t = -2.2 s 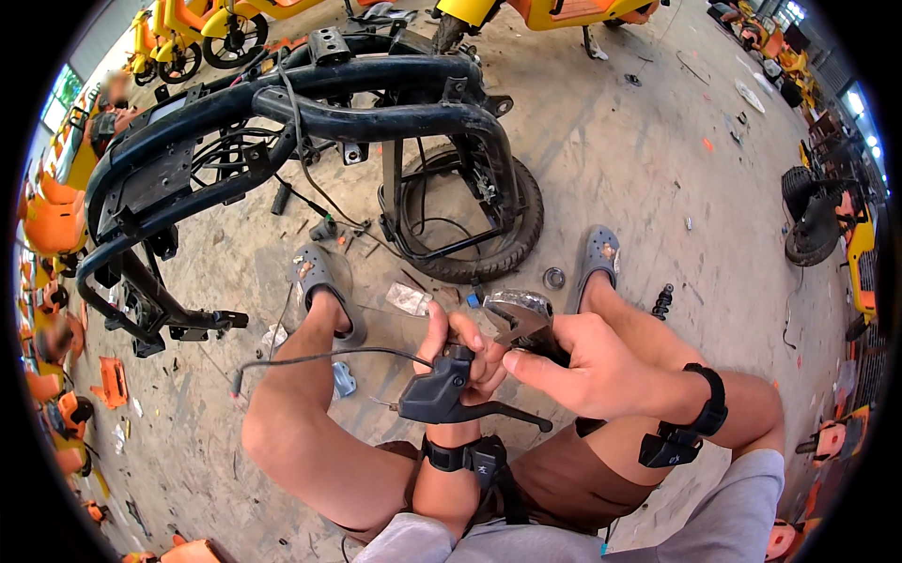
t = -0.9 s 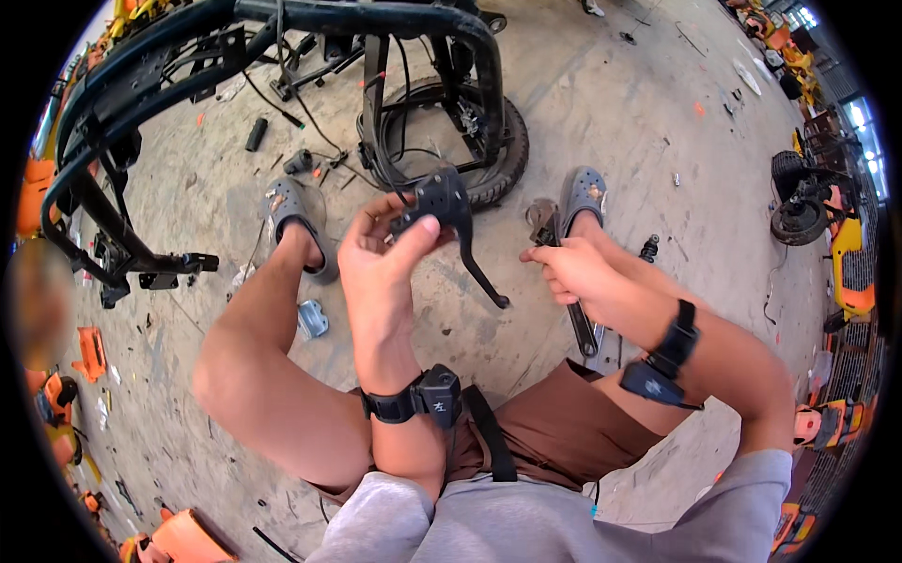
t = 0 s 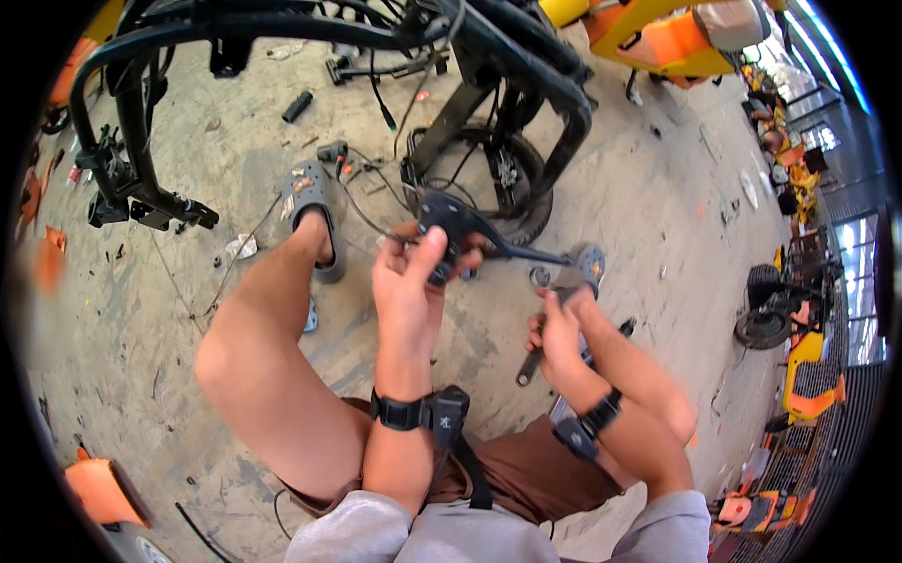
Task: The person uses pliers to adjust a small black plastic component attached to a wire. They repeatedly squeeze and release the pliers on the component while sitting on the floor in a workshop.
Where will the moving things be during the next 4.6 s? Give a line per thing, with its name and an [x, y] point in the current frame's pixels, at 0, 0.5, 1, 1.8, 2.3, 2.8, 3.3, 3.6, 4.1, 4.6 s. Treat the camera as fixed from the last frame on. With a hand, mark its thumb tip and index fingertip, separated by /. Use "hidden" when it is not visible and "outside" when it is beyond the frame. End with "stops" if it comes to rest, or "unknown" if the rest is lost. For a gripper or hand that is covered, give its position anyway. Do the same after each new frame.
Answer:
black brake lever with wire: [450, 225] [496, 250] [524, 266] [527, 268] [519, 266] [513, 263] [517, 261] [519, 262] [501, 280] [506, 264]
adjustable wrench with black handle: [544, 335] [588, 360] [586, 347] [584, 357] [577, 347] [557, 327] [530, 309] [532, 307] [531, 298] [615, 336]
left hand: [434, 229]/[428, 221] [477, 251]/[481, 232] [500, 268]/[500, 242] [495, 262]/[509, 245] [493, 258]/[508, 245] [489, 255]/[507, 252] [483, 255]/[504, 259] [484, 256]/[506, 259] [485, 253]/[504, 259] [475, 252]/[503, 259]
right hand: [552, 293]/[537, 294] [582, 360]/[571, 352] [561, 338]/[554, 336] [544, 347]/[560, 300] [543, 343]/[554, 302] [535, 334]/[551, 282] [529, 335]/[545, 279] [530, 335]/[547, 279] [533, 330]/[546, 275] [570, 341]/[614, 287]

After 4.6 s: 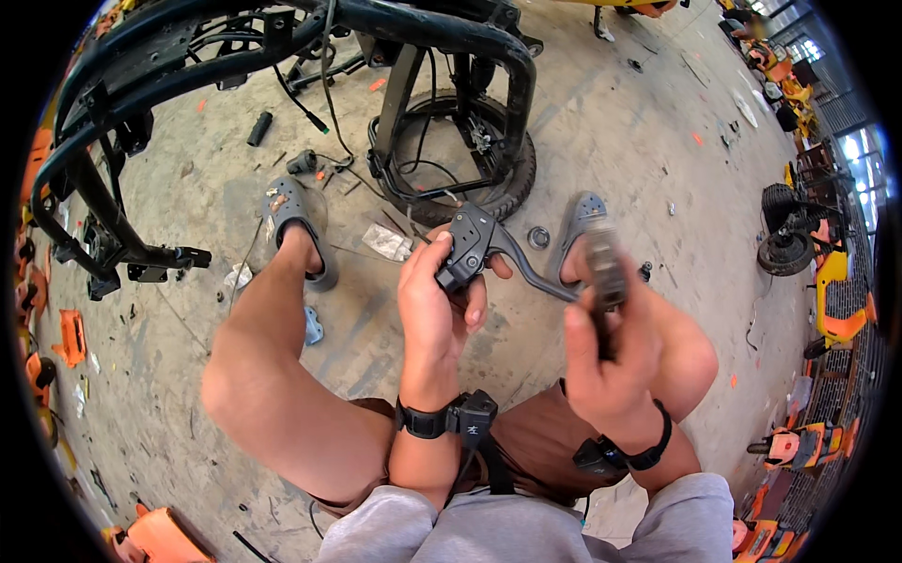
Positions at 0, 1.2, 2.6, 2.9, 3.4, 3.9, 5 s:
black brake lever with wire: [476, 239] [516, 255] [447, 252] [446, 259] [537, 241] [535, 262] [409, 289]
adjustable wrench with black handle: [606, 303] [622, 274] [504, 431] [564, 339] [580, 321] [592, 328] [483, 270]
left hand: [439, 235]/[472, 234] [488, 247]/[516, 269] [410, 247]/[437, 230] [410, 243]/[446, 228] [557, 340]/[515, 208] [574, 334]/[570, 258] [355, 327]/[467, 295]
right hand: [555, 315]/[595, 245] [588, 293]/[644, 223] [496, 422]/[503, 375] [526, 342]/[512, 337] [546, 325]/[532, 314] [574, 318]/[544, 330] [465, 312]/[463, 304]

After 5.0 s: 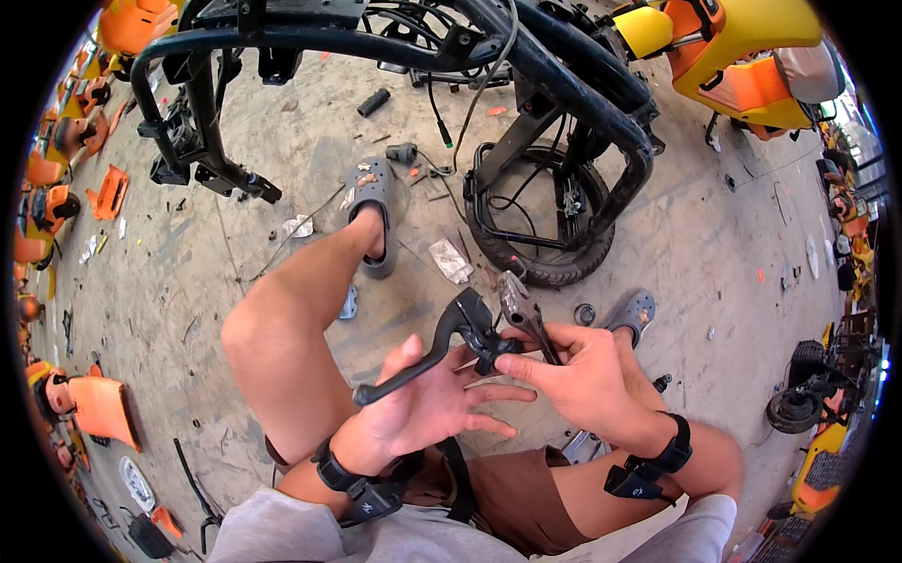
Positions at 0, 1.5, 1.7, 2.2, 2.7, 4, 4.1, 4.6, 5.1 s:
black brake lever with wire: [468, 321] [505, 352] [515, 368] [524, 379] [522, 393] [530, 367] [533, 366] [524, 360] [513, 371]
adjustable wrench with black handle: [537, 331] [564, 322] [551, 330] [577, 326] [568, 344] [581, 321] [579, 321] [578, 326] [592, 318]
left hand: [413, 336]/[514, 346] [515, 417]/[488, 342] [515, 425]/[493, 353] [515, 435]/[505, 362] [520, 455]/[514, 356] [521, 442]/[519, 356] [522, 439]/[519, 354] [513, 437]/[519, 364] [496, 447]/[516, 372]
right hand: [506, 360]/[506, 352] [532, 316]/[518, 320] [523, 326]/[518, 344] [556, 311]/[545, 332] [543, 362]/[521, 351] [559, 317]/[528, 301] [559, 318]/[529, 307] [553, 308]/[530, 323] [570, 291]/[552, 310]

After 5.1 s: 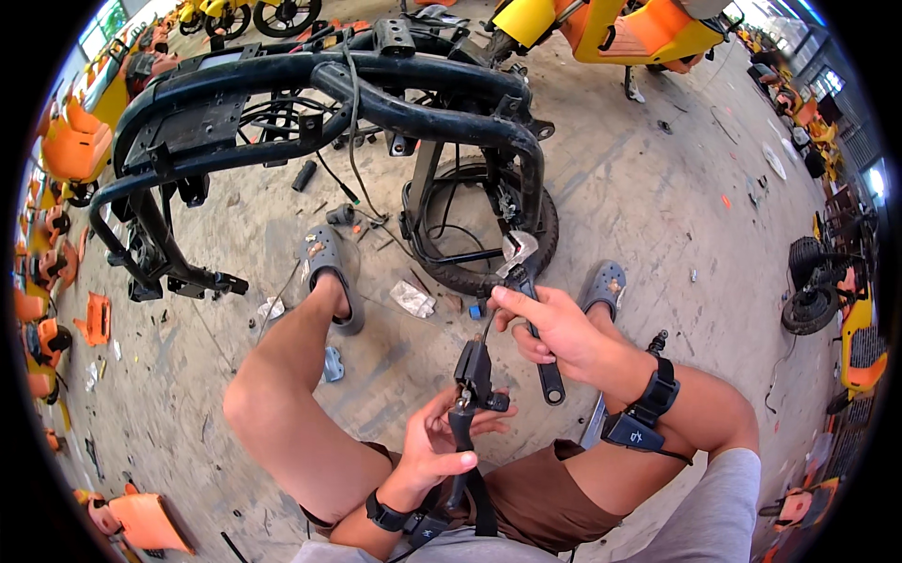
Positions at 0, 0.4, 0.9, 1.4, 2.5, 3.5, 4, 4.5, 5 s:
black brake lever with wire: [472, 380] [467, 387] [480, 391] [484, 388] [473, 383] [439, 387] [465, 382] [493, 401] [470, 385]
adjustable wrench with black handle: [533, 310] [525, 312] [530, 321] [535, 321] [528, 330] [507, 365] [510, 352] [510, 348] [505, 342]
left hand: [474, 452]/[481, 380] [462, 466]/[483, 390] [470, 469]/[494, 392] [469, 464]/[493, 390] [467, 456]/[490, 385] [439, 403]/[486, 405] [444, 390]/[474, 388] [476, 455]/[503, 388] [431, 406]/[469, 387]
right hand: [500, 293]/[495, 315] [492, 320]/[473, 327] [494, 341]/[485, 348] [497, 339]/[487, 345] [493, 328]/[487, 347] [483, 405]/[464, 367] [483, 387]/[485, 364] [482, 374]/[486, 364] [464, 359]/[470, 355]

